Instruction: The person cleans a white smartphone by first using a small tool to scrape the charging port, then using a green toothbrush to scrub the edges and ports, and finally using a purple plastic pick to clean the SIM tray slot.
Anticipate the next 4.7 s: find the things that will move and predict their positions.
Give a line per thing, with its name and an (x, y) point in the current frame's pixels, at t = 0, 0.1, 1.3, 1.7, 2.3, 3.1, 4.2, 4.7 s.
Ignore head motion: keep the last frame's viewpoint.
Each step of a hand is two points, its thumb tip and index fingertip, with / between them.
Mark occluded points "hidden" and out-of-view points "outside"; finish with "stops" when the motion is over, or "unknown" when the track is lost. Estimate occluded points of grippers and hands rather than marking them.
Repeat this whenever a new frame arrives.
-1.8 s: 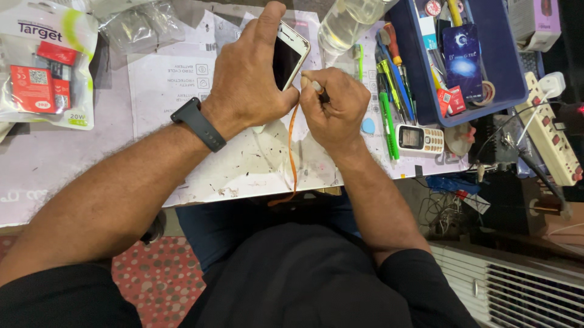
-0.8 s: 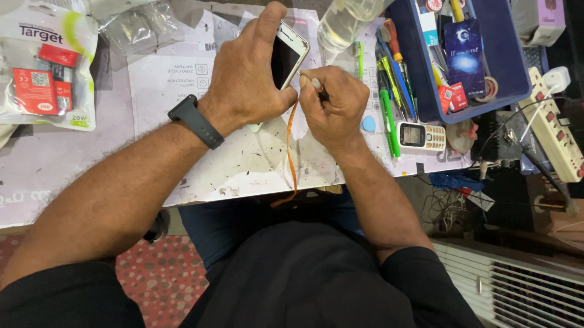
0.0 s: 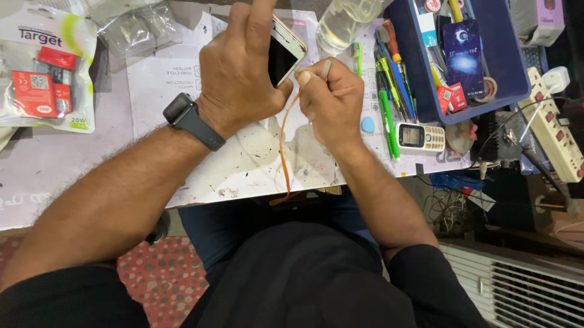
left hand: (286, 78)/outside (286, 73)/outside (286, 80)/outside (287, 77)/outside (285, 84)/outside (279, 63)/outside (282, 87)/(287, 16) (282, 88)/(287, 14)

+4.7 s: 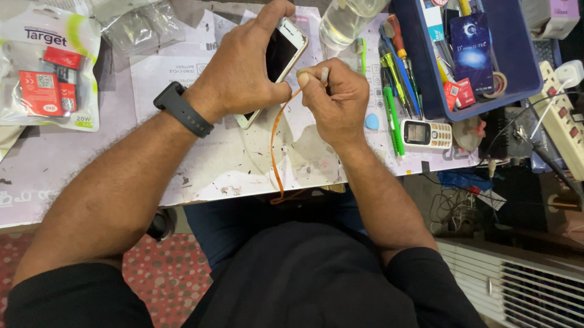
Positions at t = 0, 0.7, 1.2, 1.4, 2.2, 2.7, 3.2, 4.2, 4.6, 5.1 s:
left hand: (285, 86)/(289, 11) (283, 85)/(289, 11) (279, 83)/outside (280, 85)/outside (279, 84)/outside (279, 81)/outside (280, 79)/outside (284, 87)/(281, 13) (283, 87)/(279, 8) (285, 85)/(280, 1)

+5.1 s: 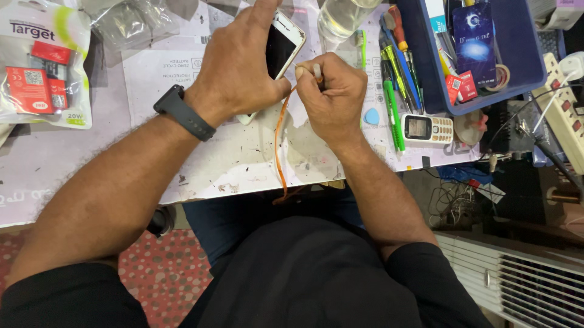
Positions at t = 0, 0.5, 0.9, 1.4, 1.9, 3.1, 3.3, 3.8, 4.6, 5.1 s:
white smartphone: (277, 56) (279, 54) (280, 54) (279, 51) (276, 57) (278, 53) (280, 54) (280, 57) (263, 46) (277, 58)
small pin tool with orange strap: (282, 114) (282, 114) (283, 114) (281, 113) (283, 114) (282, 114) (288, 115) (286, 117) (302, 158) (310, 210)
left hand: (283, 78)/outside (278, 77)/outside (281, 77)/outside (280, 75)/outside (281, 79)/outside (281, 76)/outside (285, 77)/outside (284, 78)/outside (277, 68)/(268, 15) (283, 85)/(295, 1)
right hand: (301, 67)/(304, 77) (300, 68)/(304, 77) (300, 66)/(305, 75) (301, 67)/(305, 76) (300, 68)/(304, 77) (300, 67)/(303, 76) (300, 67)/(302, 75) (300, 68)/(303, 76) (344, 149)/(345, 147) (351, 216)/(349, 202)

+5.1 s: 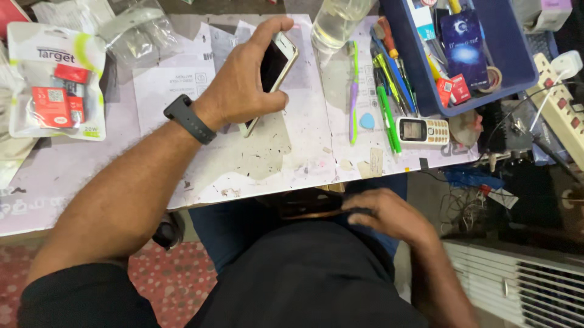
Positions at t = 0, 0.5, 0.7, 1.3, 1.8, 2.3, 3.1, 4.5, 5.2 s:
white smartphone: (273, 73) (272, 82) (273, 83) (286, 88) (286, 94) (289, 87) (290, 87) (288, 93) (287, 93)
green utility knife: (389, 120) (389, 120) (389, 120) (405, 108) (390, 81) (361, 84) (358, 92) (352, 100) (352, 101)
left hand: (279, 97)/(287, 23) (285, 95)/(294, 21) (289, 90)/(290, 25) (306, 105)/(296, 30) (311, 114)/(291, 39) (314, 115)/(293, 44) (313, 125)/(297, 47) (310, 134)/(292, 55) (314, 132)/(291, 54)
right hand: (350, 219)/(347, 206) (363, 174)/(367, 158) (386, 131)/(394, 119) (399, 103)/(409, 87) (362, 85)/(356, 69) (334, 87)/(338, 67) (329, 88)/(334, 75) (313, 89)/(320, 73) (313, 88)/(319, 72)

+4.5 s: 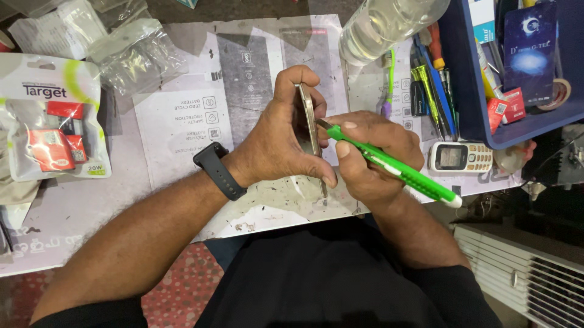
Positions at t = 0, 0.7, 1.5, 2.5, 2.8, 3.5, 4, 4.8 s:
green utility knife: (391, 165) (392, 172) (393, 175) (396, 176) (396, 176) (396, 204) (386, 217) (386, 217)
left hand: (333, 186)/(316, 80) (338, 181)/(315, 79) (337, 177)/(317, 77) (338, 179)/(316, 77) (338, 177)/(315, 76) (343, 159)/(312, 76) stops
right hand: (341, 138)/(352, 124) (341, 141)/(351, 127) (340, 144)/(350, 132) (342, 144)/(352, 131) (341, 143)/(351, 132) (340, 154)/(350, 145) (338, 156)/(351, 150) (340, 156)/(355, 151)

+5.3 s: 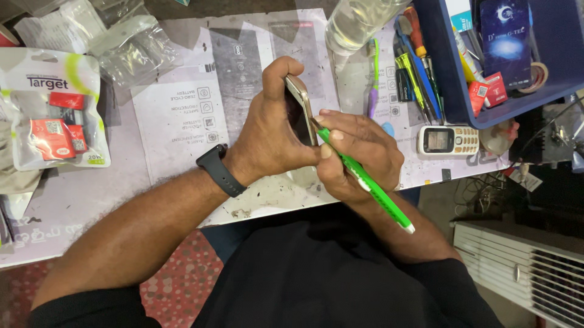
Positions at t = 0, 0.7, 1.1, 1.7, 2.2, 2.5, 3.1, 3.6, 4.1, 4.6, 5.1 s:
white smartphone: (301, 116) (301, 117) (301, 116) (304, 117) (305, 120) (306, 120) (304, 116) (303, 110) (300, 105) (305, 110) (306, 95)
green utility knife: (364, 178) (364, 177) (359, 184) (366, 183) (378, 178) (374, 180) (372, 180) (352, 189) (338, 189) (408, 179) (365, 157)
left hand: (336, 146)/(299, 66) (335, 145)/(298, 66) (338, 140)/(298, 66) (333, 143)/(297, 69) (339, 146)/(298, 68) (336, 146)/(299, 68) (337, 142)/(299, 64) (331, 127)/(292, 60) (329, 121)/(290, 60) (340, 130)/(287, 53) (325, 111)/(286, 64)
right hand: (325, 142)/(340, 132) (324, 139)/(338, 131) (320, 142)/(334, 131) (325, 143)/(338, 133) (331, 138)/(344, 129) (327, 143)/(342, 132) (330, 140)/(339, 130) (316, 140)/(330, 131) (312, 133)/(318, 128) (354, 137)/(368, 129) (339, 125)/(352, 107)

